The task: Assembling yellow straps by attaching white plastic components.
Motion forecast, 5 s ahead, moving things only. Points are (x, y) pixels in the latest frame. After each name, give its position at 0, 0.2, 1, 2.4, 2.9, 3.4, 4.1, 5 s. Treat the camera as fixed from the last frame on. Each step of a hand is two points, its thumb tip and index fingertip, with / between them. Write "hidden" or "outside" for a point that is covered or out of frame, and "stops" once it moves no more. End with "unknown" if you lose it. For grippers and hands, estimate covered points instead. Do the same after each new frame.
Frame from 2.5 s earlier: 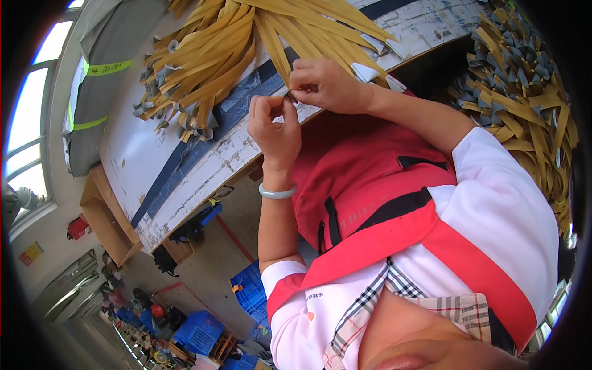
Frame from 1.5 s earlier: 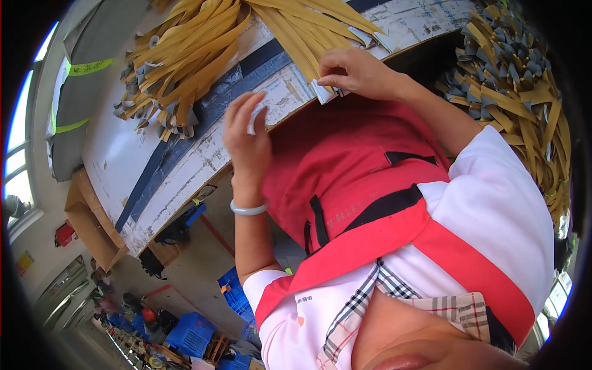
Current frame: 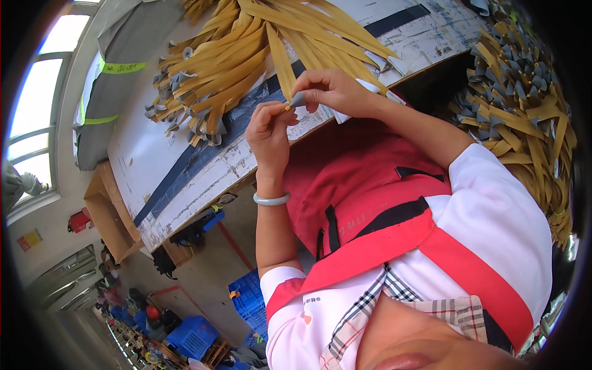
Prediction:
yellow strap with grey-white tip: hidden hidden (297, 68) (280, 67) (248, 80) hidden hidden hidden
yellow strap with grey-white tip: hidden hidden hidden hidden hidden (321, 56) (296, 49) (290, 51)
left hand: (288, 111)/(289, 105) (293, 115)/(291, 116) (322, 118)/(319, 111) (298, 111)/(294, 109) (243, 121)/(236, 112) (350, 107)/(349, 101) (306, 100)/(302, 95) (287, 95)/(288, 88)
right hand: (302, 92)/(300, 97) (300, 93)/(307, 98) (327, 109)/(326, 105) (308, 93)/(311, 97) (352, 84)/(358, 80) (352, 86)/(356, 83) (315, 98)/(312, 89) (306, 97)/(305, 95)

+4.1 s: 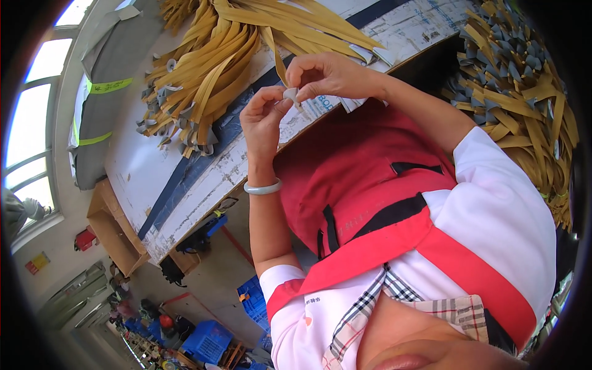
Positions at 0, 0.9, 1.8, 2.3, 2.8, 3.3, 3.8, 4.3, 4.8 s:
yellow strap with grey-white tip: (275, 52) (269, 55) (229, 75) hidden hidden hidden hidden hidden hidden
yellow strap with grey-white tip: hidden hidden hidden (310, 45) (291, 45) (294, 43) (279, 48) (277, 45) (286, 39)
left hand: (291, 103)/(286, 98) (271, 99)/(271, 93) (202, 138)/(200, 138) (322, 98)/(321, 87) (287, 92)/(286, 88) (298, 89)/(296, 89) (295, 100)/(294, 92) (296, 108)/(290, 99) (295, 99)/(297, 98)
right hand: (300, 100)/(296, 91) (290, 100)/(289, 98) (317, 76)/(322, 81) (340, 96)/(341, 90) (302, 88)/(299, 84) (313, 100)/(311, 101) (312, 100)/(310, 98) (309, 109)/(308, 102) (302, 96)/(305, 92)

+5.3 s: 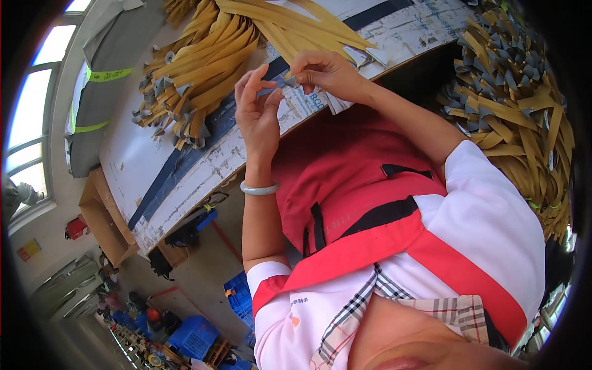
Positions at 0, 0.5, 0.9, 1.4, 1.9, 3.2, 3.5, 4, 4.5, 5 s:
yellow strap with grey-white tip: (278, 43) (259, 58) (225, 68) (225, 68) (225, 68) hidden hidden hidden hidden hidden
yellow strap with grey-white tip: hidden hidden (328, 62) (296, 65) (282, 66) (242, 72) (239, 87) stops
yellow strap with grey-white tip: hidden hidden hidden hidden hidden hidden (305, 62) (286, 59) (279, 47) (276, 58)
left hand: (284, 88)/(278, 73) (282, 87)/(279, 85) (239, 118)/(238, 113) (337, 125)/(334, 117) (308, 133)/(305, 124) (193, 141)/(185, 134) (305, 111)/(305, 100) (304, 102)/(299, 98) (290, 98)/(286, 96) (279, 102)/(277, 96)
right hand: (294, 78)/(295, 79) (293, 68)/(295, 71) (369, 87)/(372, 83) (338, 107)/(337, 112) (316, 128)/(313, 119) (351, 76)/(355, 75) (347, 103)/(350, 99) (313, 98)/(306, 89) (300, 106)/(305, 98) (301, 91)/(299, 88)

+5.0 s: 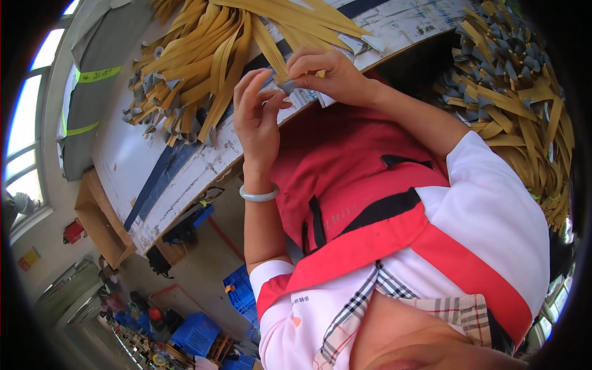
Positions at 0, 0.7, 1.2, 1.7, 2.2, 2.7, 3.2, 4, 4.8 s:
yellow strap with grey-white tip: (268, 46) (234, 80) (226, 93) (226, 93) (226, 93) (226, 93) (226, 93) hidden hidden
yellow strap with grey-white tip: hidden (305, 59) (297, 51) (274, 43) (266, 54) (276, 49) (263, 67) (237, 74) (237, 74)
yellow strap with grey-white tip: hidden hidden hidden hidden hidden hidden (305, 45) (282, 40) (262, 43)
left hand: (273, 93)/(270, 87) (228, 127)/(216, 117) (321, 108)/(319, 88) (296, 95)/(290, 91) (274, 98)/(273, 100) (277, 97)/(270, 87) (268, 111)/(263, 114) (321, 92)/(320, 85) (296, 81)/(294, 82)
right hand: (295, 81)/(294, 78) (335, 95)/(343, 92) (330, 92)/(330, 89) (306, 96)/(308, 88) (290, 100)/(297, 89) (288, 91)/(284, 87) (296, 90)/(304, 96) (329, 86)/(330, 81) (291, 61)/(295, 60)

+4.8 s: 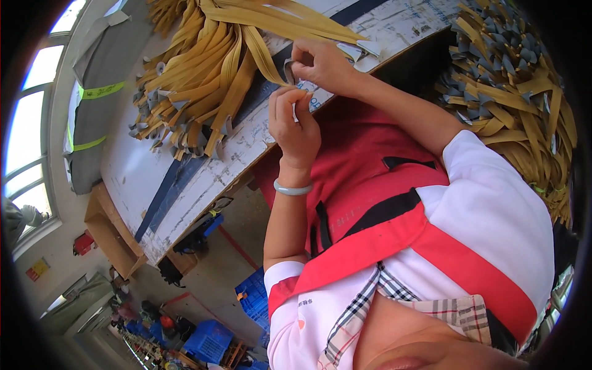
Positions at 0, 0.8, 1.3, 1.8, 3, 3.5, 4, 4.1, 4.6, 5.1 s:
yellow strap with grey-white tip: (262, 57) (241, 86) (238, 88) (238, 88) hidden hidden hidden hidden hidden hidden
yellow strap with grey-white tip: hidden (297, 36) (278, 45) (279, 58) (237, 56) (246, 62) (244, 68) (235, 74) (227, 83) (227, 83)
yellow strap with grey-white tip: hidden hidden (298, 27) (298, 27) (298, 27) (298, 27) (298, 27) (298, 27) (291, 36) (275, 48)
left hand: (298, 93)/(296, 95) (206, 150)/(206, 150) (314, 103)/(313, 94) (327, 108)/(324, 96) (285, 114)/(276, 109) (275, 108)/(264, 99) (279, 121)/(276, 123) (258, 132)/(254, 134) (320, 115)/(319, 108) (322, 112)/(318, 107)
right hand: (292, 73)/(295, 71) (349, 58)/(355, 55) (330, 86)/(332, 79) (326, 91)/(323, 88) (291, 107)/(296, 101) (288, 97)/(287, 95) (295, 98)/(302, 100) (312, 91)/(317, 91) (360, 70)/(364, 64) (334, 104)/(328, 99)

